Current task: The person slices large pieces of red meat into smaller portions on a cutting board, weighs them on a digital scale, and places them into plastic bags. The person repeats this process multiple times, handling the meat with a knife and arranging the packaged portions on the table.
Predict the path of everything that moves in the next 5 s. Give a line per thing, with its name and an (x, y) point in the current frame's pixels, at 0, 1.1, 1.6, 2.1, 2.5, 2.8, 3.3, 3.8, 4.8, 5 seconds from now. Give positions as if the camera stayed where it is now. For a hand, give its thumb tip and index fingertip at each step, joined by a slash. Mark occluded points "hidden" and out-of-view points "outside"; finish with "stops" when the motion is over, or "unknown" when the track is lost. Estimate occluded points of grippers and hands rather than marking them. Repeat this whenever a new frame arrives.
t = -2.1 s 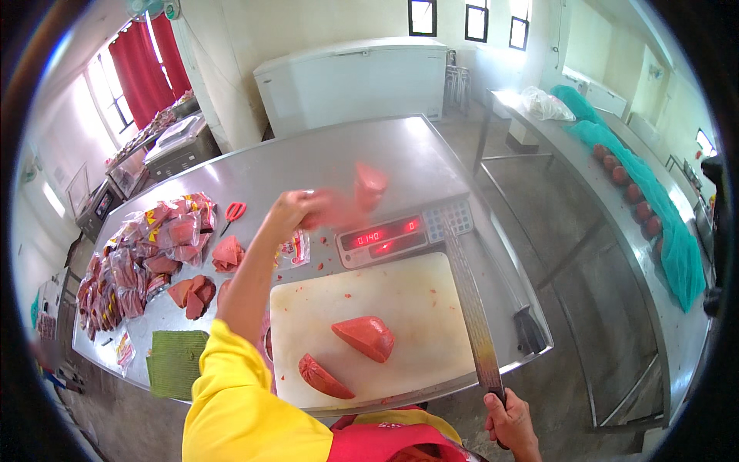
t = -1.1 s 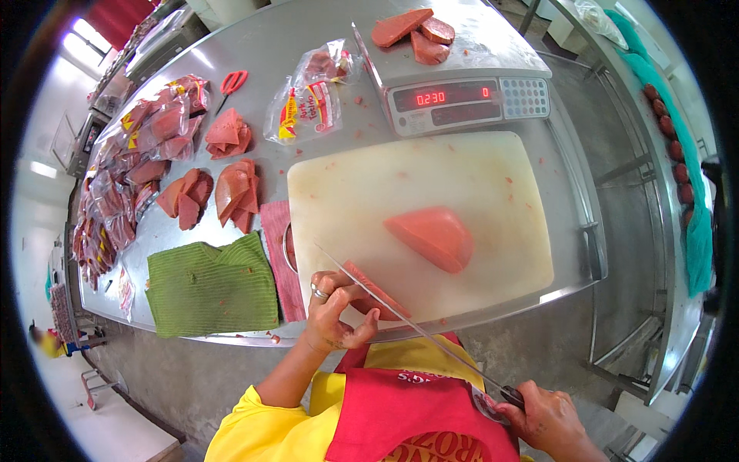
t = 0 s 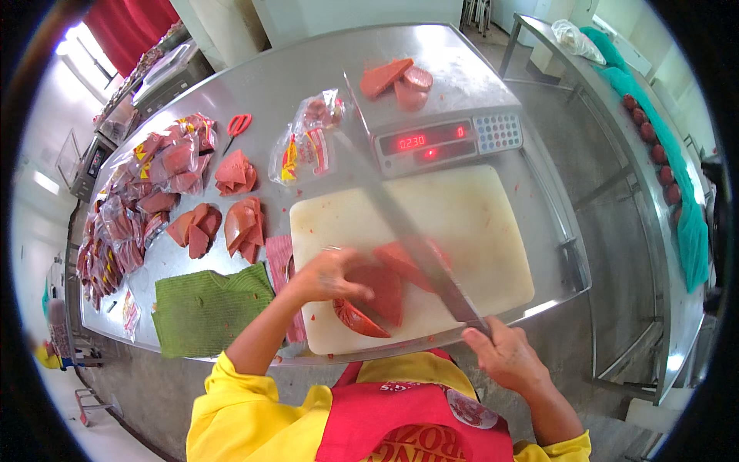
long knife with wooden handle: (421, 254) (516, 254) (534, 277) (503, 284) (467, 307) (445, 328) (437, 326) (413, 347) (418, 348) (408, 361)
red meat wedge: (358, 319) (350, 338) (350, 338) (350, 338) (371, 314) (368, 314) (350, 304) (345, 305) (352, 315) (350, 314)
broad red meat slice: (381, 293) (384, 320) (382, 152) (411, 85) stops
left hand: (365, 290)/(356, 257) (382, 327)/(389, 286) (388, 139)/(385, 127) (326, 310)/(346, 275) (360, 333)/(368, 308) (356, 323)/(366, 299) (351, 318)/(339, 295) (334, 303)/(328, 298) (335, 323)/(341, 299) (341, 331)/(333, 317)
right hand: (465, 333)/(477, 338) (525, 322)/(521, 340) (517, 364)/(505, 377) (494, 376)/(489, 387) (485, 387)/(489, 391) (483, 398)/(498, 397) (485, 399)/(504, 396) (462, 402)/(484, 398) (465, 416)/(486, 414) (467, 428)/(490, 421)

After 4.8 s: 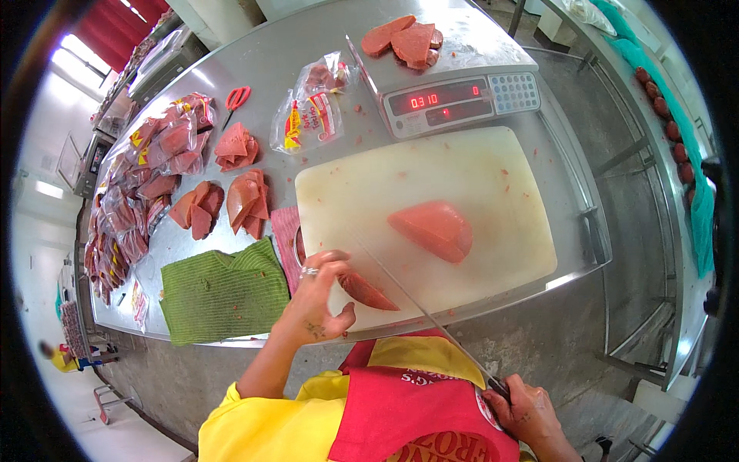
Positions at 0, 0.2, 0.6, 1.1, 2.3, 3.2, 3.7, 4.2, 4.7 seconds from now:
long knife with wooden handle: (436, 323) (426, 338) (424, 339) (415, 328) (408, 299) (539, 212) (570, 206) (538, 183) (536, 191)
red meat wedge: (365, 291) (362, 290) (363, 288) (361, 289) (364, 290) (369, 262) stops
rounded red meat slice: hidden hidden hidden hidden (367, 256) (414, 93) (450, 41) stops
left hand: (347, 301)/(352, 275) (354, 309)/(344, 295) (358, 304)/(352, 294) (360, 305)/(354, 295) (357, 301)/(355, 282) (406, 91)/(401, 87) (415, 38)/(391, 31) (410, 59)/(375, 55) (422, 62)/(367, 35)
right hand: (486, 397)/(508, 393) (489, 410)/(512, 402) (497, 411)/(520, 402) (469, 388)/(497, 386) (473, 381)/(500, 377) (553, 317)/(554, 328) (592, 274)/(586, 280) (584, 250)/(579, 258) (578, 262)/(575, 268)

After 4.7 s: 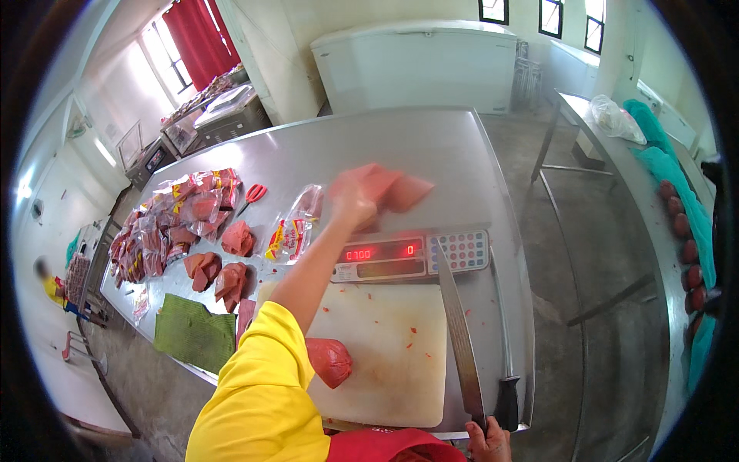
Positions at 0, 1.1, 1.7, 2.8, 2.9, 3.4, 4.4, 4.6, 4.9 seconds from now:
long knife with wooden handle: (462, 346) (400, 364) (382, 352) (376, 351) stops
red meat wedge: (287, 361) (287, 361) (287, 361) (279, 367) (276, 367) (297, 240) (368, 202) stops
broad red meat slice: (372, 185) (362, 198) (362, 198) (362, 198) (362, 198) (362, 198) (395, 191) (401, 189) (407, 187)
rounded red meat slice: (409, 192) (409, 192) (409, 192) (400, 197) (393, 198) stops
small teardrop meat slice: (367, 215) (288, 327) (263, 322) stops
left hand: (378, 211)/(342, 177) (292, 334)/(296, 317) (265, 319)/(262, 307) (283, 371)/(276, 359) (280, 370)/(273, 359) (302, 236)/(299, 225) (367, 221)/(355, 200) (368, 220)/(357, 201) (359, 213)/(351, 197)
right hand: (469, 424)/(475, 426) (430, 420)/(451, 420) (429, 393)/(440, 379) (408, 215)/(406, 186) (411, 218)/(408, 187) (379, 199)/(388, 177) (376, 187)/(381, 178) (378, 185)/(382, 177) (398, 170)/(401, 164)

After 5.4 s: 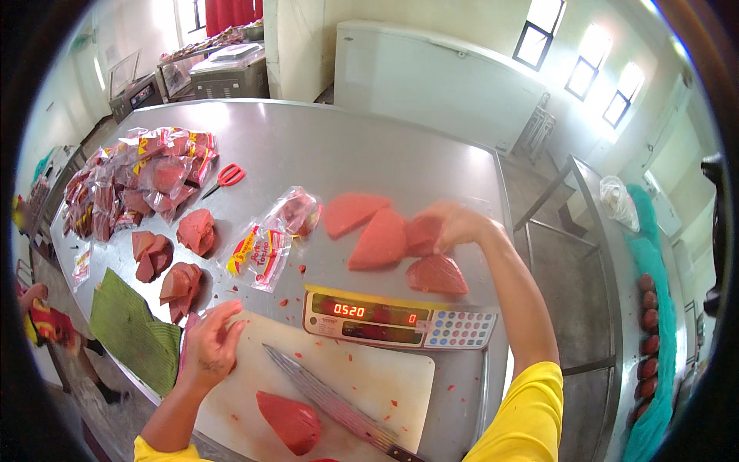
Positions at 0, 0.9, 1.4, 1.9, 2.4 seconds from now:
broad red meat slice: (424, 234) (486, 223) (402, 274) stops
left hand: (238, 325)/(235, 306) (161, 369)/(154, 351) (185, 368)/(178, 350) (178, 378)/(171, 362) (134, 381)/(127, 366)
right hand: (437, 253)/(416, 220) (510, 212)/(512, 198) (441, 226)/(458, 205) (390, 255)/(404, 229) (394, 219)/(401, 217)

